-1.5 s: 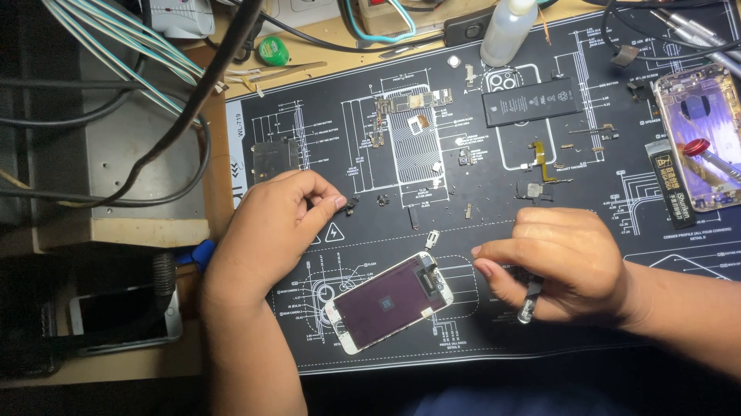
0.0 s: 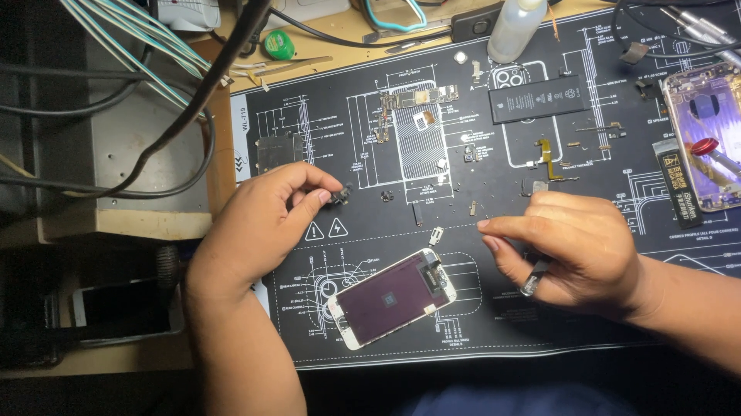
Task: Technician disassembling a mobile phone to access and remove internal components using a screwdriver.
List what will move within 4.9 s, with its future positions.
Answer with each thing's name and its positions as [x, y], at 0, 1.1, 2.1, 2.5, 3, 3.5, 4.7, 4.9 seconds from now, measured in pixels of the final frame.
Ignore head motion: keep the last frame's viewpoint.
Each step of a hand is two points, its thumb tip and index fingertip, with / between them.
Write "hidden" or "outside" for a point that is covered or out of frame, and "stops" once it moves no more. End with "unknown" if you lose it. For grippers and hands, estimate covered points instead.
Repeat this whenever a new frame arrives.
metal tweezers: [534, 280] [657, 277] [631, 288] [639, 288] [634, 282] [620, 277] [596, 267] [598, 267]
small silver metal bracket: [435, 236] [445, 237] hidden hidden hidden [357, 186] [323, 192] [324, 194]
left hand: [320, 195]/[338, 195] [442, 239]/[443, 234] [435, 241]/[430, 235] [439, 239]/[425, 240] [406, 238]/[401, 240] [350, 184]/[358, 172] [316, 191]/[322, 194] [316, 191]/[324, 194]
right hand: [489, 234]/[484, 225] [598, 233]/[569, 219] [571, 242]/[552, 232] [576, 237]/[558, 227] [575, 234]/[557, 224] [562, 229]/[545, 222] [544, 223]/[530, 221] [545, 222]/[532, 221]

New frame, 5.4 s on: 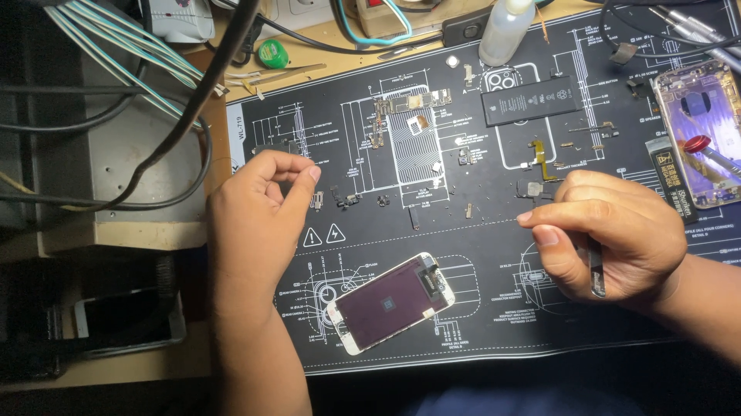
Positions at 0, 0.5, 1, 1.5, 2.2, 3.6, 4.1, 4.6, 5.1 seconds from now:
metal tweezers: [596, 269] [601, 269] [612, 270] [615, 273] [620, 268] [628, 269] [629, 268] [633, 270] [632, 274]
small silver metal bracket: [317, 201] [317, 201] [317, 201] [317, 201] [317, 201] [317, 201] [316, 197] [311, 183] [313, 150]
left hand: [310, 173]/[313, 180] [263, 169]/[274, 164] [160, 193]/[188, 181] [69, 323]/[175, 210] [207, 192]/[237, 205] [311, 207]/[314, 175] [313, 205]/[319, 196] [306, 185]/[310, 184] [308, 148]/[309, 148]
right hand: [544, 222]/[531, 220] [545, 222]/[533, 217] [555, 222]/[540, 215] [555, 222]/[543, 218] [560, 219]/[546, 212] [569, 218]/[551, 212] [570, 216]/[552, 210] [570, 218]/[555, 211] [570, 223]/[553, 214]

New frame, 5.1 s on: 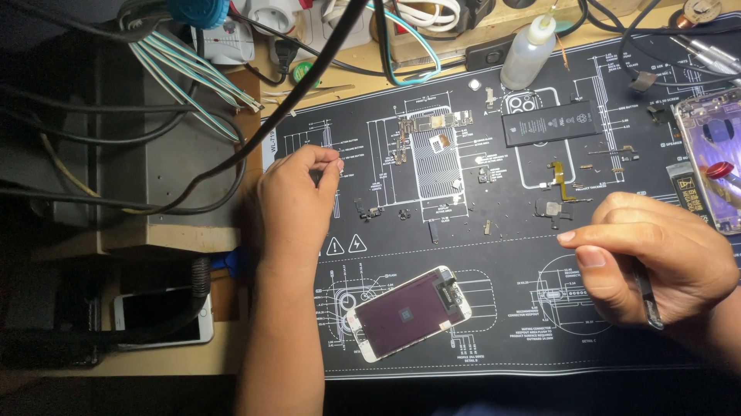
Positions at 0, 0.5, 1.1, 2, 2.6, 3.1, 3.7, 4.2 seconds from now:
metal tweezers: [647, 296] [649, 294] [652, 290] [685, 284] [709, 289] [723, 286] [673, 267] hidden
left hand: [335, 163]/[336, 162] [317, 153]/[316, 152] [358, 194]/[360, 198] [324, 172]/[325, 183] [312, 168]/[313, 179] [279, 158]/[283, 158] [346, 196]/[351, 199] [389, 287]/[364, 273]
right hand: [586, 244]/[569, 234] [587, 243]/[570, 233] [590, 239]/[572, 230] [622, 230]/[599, 224] [639, 233]/[618, 232] [654, 231]/[700, 245] [624, 229]/[613, 221] [624, 225]/[602, 199]

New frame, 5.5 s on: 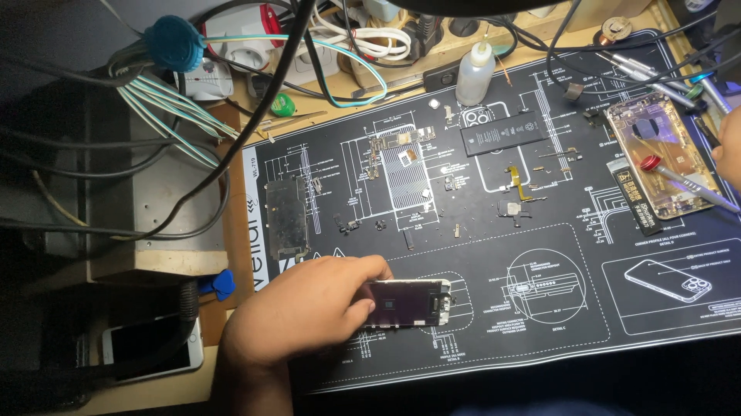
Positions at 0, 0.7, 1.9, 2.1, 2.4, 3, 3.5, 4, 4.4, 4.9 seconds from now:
white-framed phone display: [399, 304] [405, 310] [475, 245] [479, 242] [492, 227] [509, 213] [516, 208] [514, 211] [515, 211] [517, 222]
metal display shield plate: [286, 216] [286, 216] [280, 212] [282, 212] [282, 211] [258, 191] [238, 185] [264, 194] [274, 202] [277, 199]
left hand: [364, 303]/[381, 295] [357, 305]/[413, 278] [294, 197]/[258, 221] [304, 210]/[264, 223] [302, 212]/[256, 212] [243, 188]/[246, 178] [243, 178]/[215, 158] [294, 202]/[244, 177] [314, 206]/[270, 216] [318, 203]/[272, 216]

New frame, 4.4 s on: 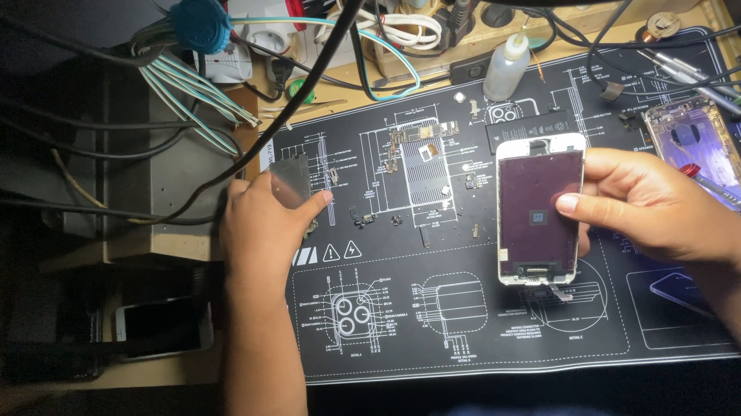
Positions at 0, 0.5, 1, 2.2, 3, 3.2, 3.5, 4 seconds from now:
white-framed phone display: [540, 211] [540, 223] [542, 215] [530, 275] [361, 217] [280, 177] [257, 173] [267, 175]
metal display shield plate: [291, 188] [295, 186] [296, 189] [315, 189] stops
left hand: [330, 195]/[285, 202] [334, 192]/[286, 202] [334, 194]/[288, 198] [444, 258]/[453, 228] [331, 249]/[344, 181] [284, 203]/[281, 174] [256, 201]/[229, 163] [265, 195]/[238, 173]
right hand: [561, 207]/[540, 212] [561, 217]/[555, 228] [564, 208]/[544, 207] [527, 258]/[512, 275] [587, 210]/[497, 275] [569, 221]/[495, 267] [567, 219]/[495, 259] [593, 209]/[494, 258]

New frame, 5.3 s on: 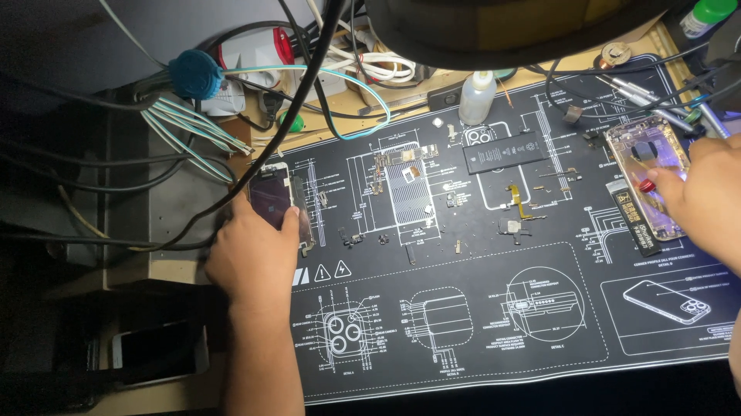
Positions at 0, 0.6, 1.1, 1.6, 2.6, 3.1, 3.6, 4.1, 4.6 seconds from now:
white-framed phone display: [271, 201] [271, 199] [269, 200] [269, 202] [274, 225] stops
gold phone rear housing: [651, 171] [651, 171] [648, 164] [663, 190] [456, 334] [454, 322] stops
red-capped silver screwdriver: [658, 194] [671, 148] [672, 142] [680, 150] [494, 319] [602, 269] [620, 220] [637, 225] [660, 199]
left hand: [291, 209]/[246, 201] [290, 201]/[248, 204] [289, 202]/[248, 212] [286, 201]/[245, 215] [430, 315]/[439, 302] [406, 296]/[417, 295] [410, 297]/[410, 289] [350, 226]/[348, 236] [334, 214]/[327, 224]
right hand: [657, 173]/[698, 172] [683, 169]/[700, 170] [629, 171]/[693, 168] [640, 199]/[699, 180] [482, 333]/[505, 302] [611, 225]/[569, 251] [550, 169]/[582, 143] [578, 159]/[658, 90] [595, 148]/[604, 95]

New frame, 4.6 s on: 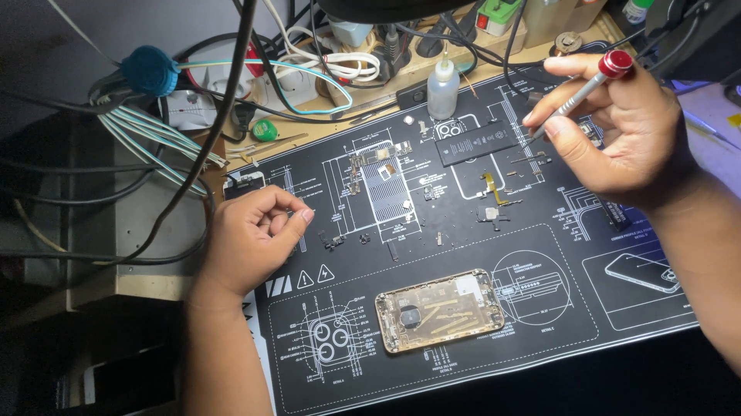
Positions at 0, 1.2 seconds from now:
red-capped silver screwdriver: [579, 97] [558, 115]
left hand: [307, 213]/[301, 223] [287, 196]/[281, 206]
right hand: [552, 121]/[553, 68] [551, 132]/[578, 68]

